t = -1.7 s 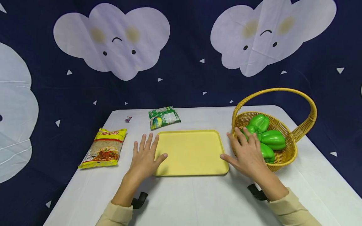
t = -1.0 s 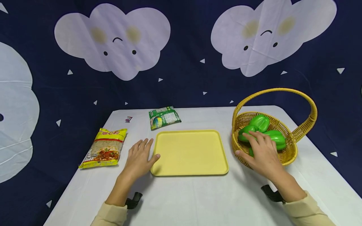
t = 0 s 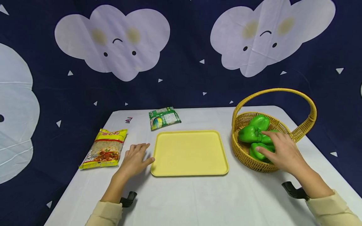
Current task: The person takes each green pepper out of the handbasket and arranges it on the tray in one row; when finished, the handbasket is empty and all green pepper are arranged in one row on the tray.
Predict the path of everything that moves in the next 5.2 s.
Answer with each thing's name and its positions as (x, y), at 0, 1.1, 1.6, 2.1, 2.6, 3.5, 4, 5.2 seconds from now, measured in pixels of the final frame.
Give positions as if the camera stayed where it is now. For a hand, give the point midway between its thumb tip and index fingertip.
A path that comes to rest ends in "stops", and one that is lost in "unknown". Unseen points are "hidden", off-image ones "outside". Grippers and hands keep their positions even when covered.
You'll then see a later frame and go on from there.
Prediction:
left hand: (152, 151) (155, 155) (155, 157) (155, 161) stops
right hand: (261, 141) (260, 142) (260, 148) (258, 150) (259, 152) (259, 152) (258, 151) (260, 145)

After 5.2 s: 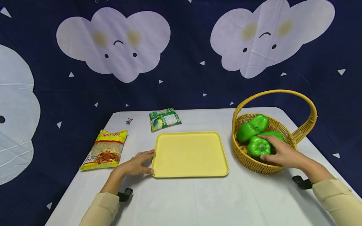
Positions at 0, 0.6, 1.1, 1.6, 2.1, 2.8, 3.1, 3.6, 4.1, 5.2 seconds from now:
green bell pepper: (259, 148) (258, 142) (253, 139) (241, 139) (226, 141) (208, 143) (202, 144) (192, 147) (187, 149) (174, 149)
right hand: (261, 146) (262, 141) (258, 139) (245, 138) (229, 139) (210, 142) (204, 143) (194, 144) (189, 144) (176, 147)

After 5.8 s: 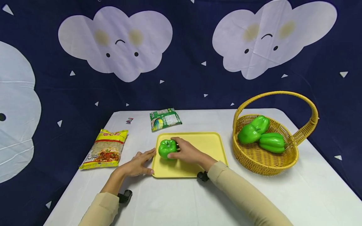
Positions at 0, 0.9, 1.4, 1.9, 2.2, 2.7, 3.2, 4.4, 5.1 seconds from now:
green bell pepper: (167, 149) (161, 149) stops
right hand: (169, 146) (163, 147) (161, 146) (167, 142) (176, 137) (197, 128) (218, 123) (253, 120) (253, 127)

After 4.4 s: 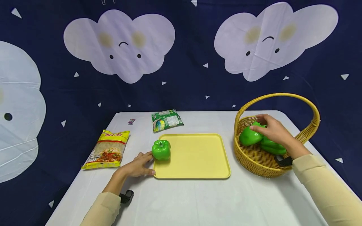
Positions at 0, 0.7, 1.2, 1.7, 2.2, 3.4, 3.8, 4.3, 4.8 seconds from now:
green bell pepper: (250, 136) (250, 136) (250, 136) (249, 137) (248, 138) (252, 133) (251, 131) (239, 133) (223, 138)
right hand: (255, 121) (255, 128) (253, 131) (251, 132) (248, 133) (251, 128) (250, 127) (238, 129) (222, 135)

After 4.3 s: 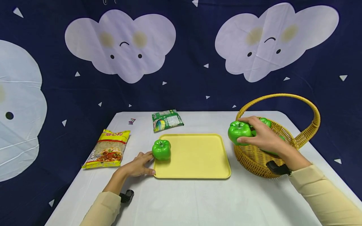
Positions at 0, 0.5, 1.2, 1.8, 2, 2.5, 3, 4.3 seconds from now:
green bell pepper: (240, 133) (223, 138) (203, 142) (192, 145) (189, 146) (183, 148) (181, 150) (180, 150)
right hand: (238, 129) (222, 135) (203, 139) (192, 143) (189, 145) (183, 146) (180, 147) (179, 148)

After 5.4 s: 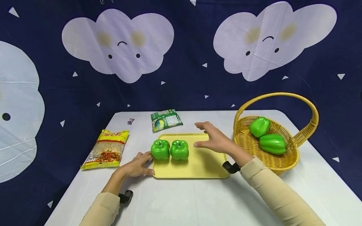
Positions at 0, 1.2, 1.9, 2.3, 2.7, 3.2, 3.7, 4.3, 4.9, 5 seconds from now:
green bell pepper: (273, 144) (273, 144) (273, 144) (273, 144) (272, 144) (271, 144) (270, 144) (267, 145) (264, 146) (264, 146)
right hand: (195, 134) (241, 124) (265, 129) (272, 132) (272, 135) (270, 137) (270, 139) (268, 142) (264, 145) (264, 145)

